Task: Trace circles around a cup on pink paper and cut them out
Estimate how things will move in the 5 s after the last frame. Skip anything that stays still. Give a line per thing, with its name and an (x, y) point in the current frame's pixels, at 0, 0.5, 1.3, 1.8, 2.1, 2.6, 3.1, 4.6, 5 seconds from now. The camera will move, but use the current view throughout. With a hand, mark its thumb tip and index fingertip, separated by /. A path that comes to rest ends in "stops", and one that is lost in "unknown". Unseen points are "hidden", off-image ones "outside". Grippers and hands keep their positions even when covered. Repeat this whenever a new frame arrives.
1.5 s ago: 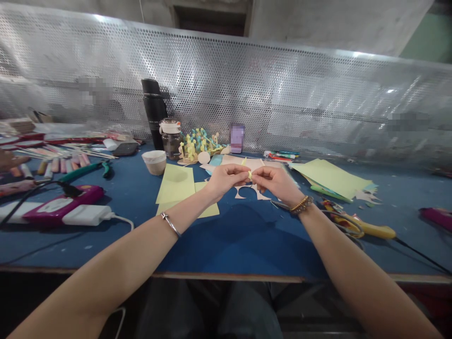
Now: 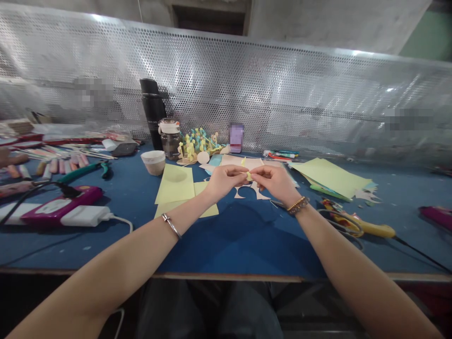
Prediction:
left hand: (248, 175)/(249, 173) (250, 177)/(251, 173) (248, 174)/(249, 173) (248, 172)/(248, 174) (249, 174)/(249, 173) (249, 173)/(248, 171) (254, 175)/(258, 172) (250, 174)/(252, 171) (247, 172)/(248, 172)

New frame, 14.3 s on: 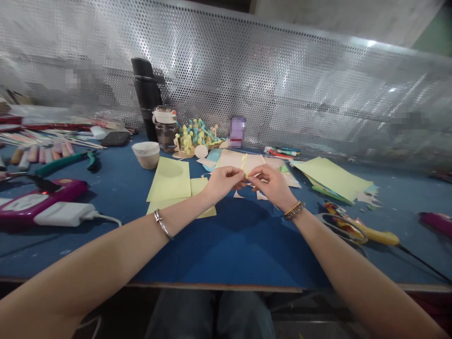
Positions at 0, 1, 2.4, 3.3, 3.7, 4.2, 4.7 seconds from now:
left hand: (245, 174)/(246, 178) (248, 176)/(248, 180) (246, 177)/(247, 178) (245, 177)/(248, 180) (246, 178)/(246, 179) (245, 181)/(247, 177) (245, 184)/(250, 184)
right hand: (249, 178)/(250, 178) (250, 178)/(255, 180) (246, 180)/(247, 183) (247, 180)/(247, 184) (246, 180)/(247, 185) stops

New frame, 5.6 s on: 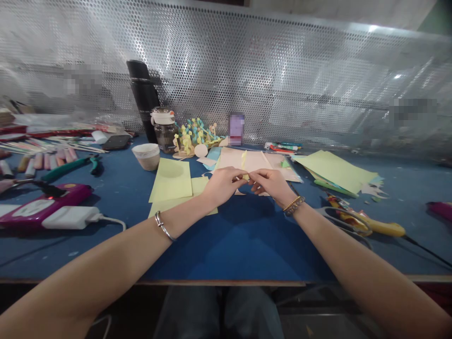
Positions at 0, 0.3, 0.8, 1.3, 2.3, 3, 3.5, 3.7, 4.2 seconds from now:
left hand: (245, 181)/(250, 179) (243, 181)/(249, 170) (244, 178)/(248, 172) (245, 175)/(248, 170) (247, 176)/(246, 170) (247, 173)/(247, 170) (245, 171)/(245, 168) (244, 171)/(247, 167) (240, 181)/(240, 174)
right hand: (248, 175)/(248, 182) (248, 176)/(248, 180) (248, 176)/(248, 179) (249, 175)/(249, 174) (249, 174)/(249, 172) (250, 172)/(250, 173) (251, 170)/(248, 169) (250, 172)/(249, 172) (242, 178)/(242, 181)

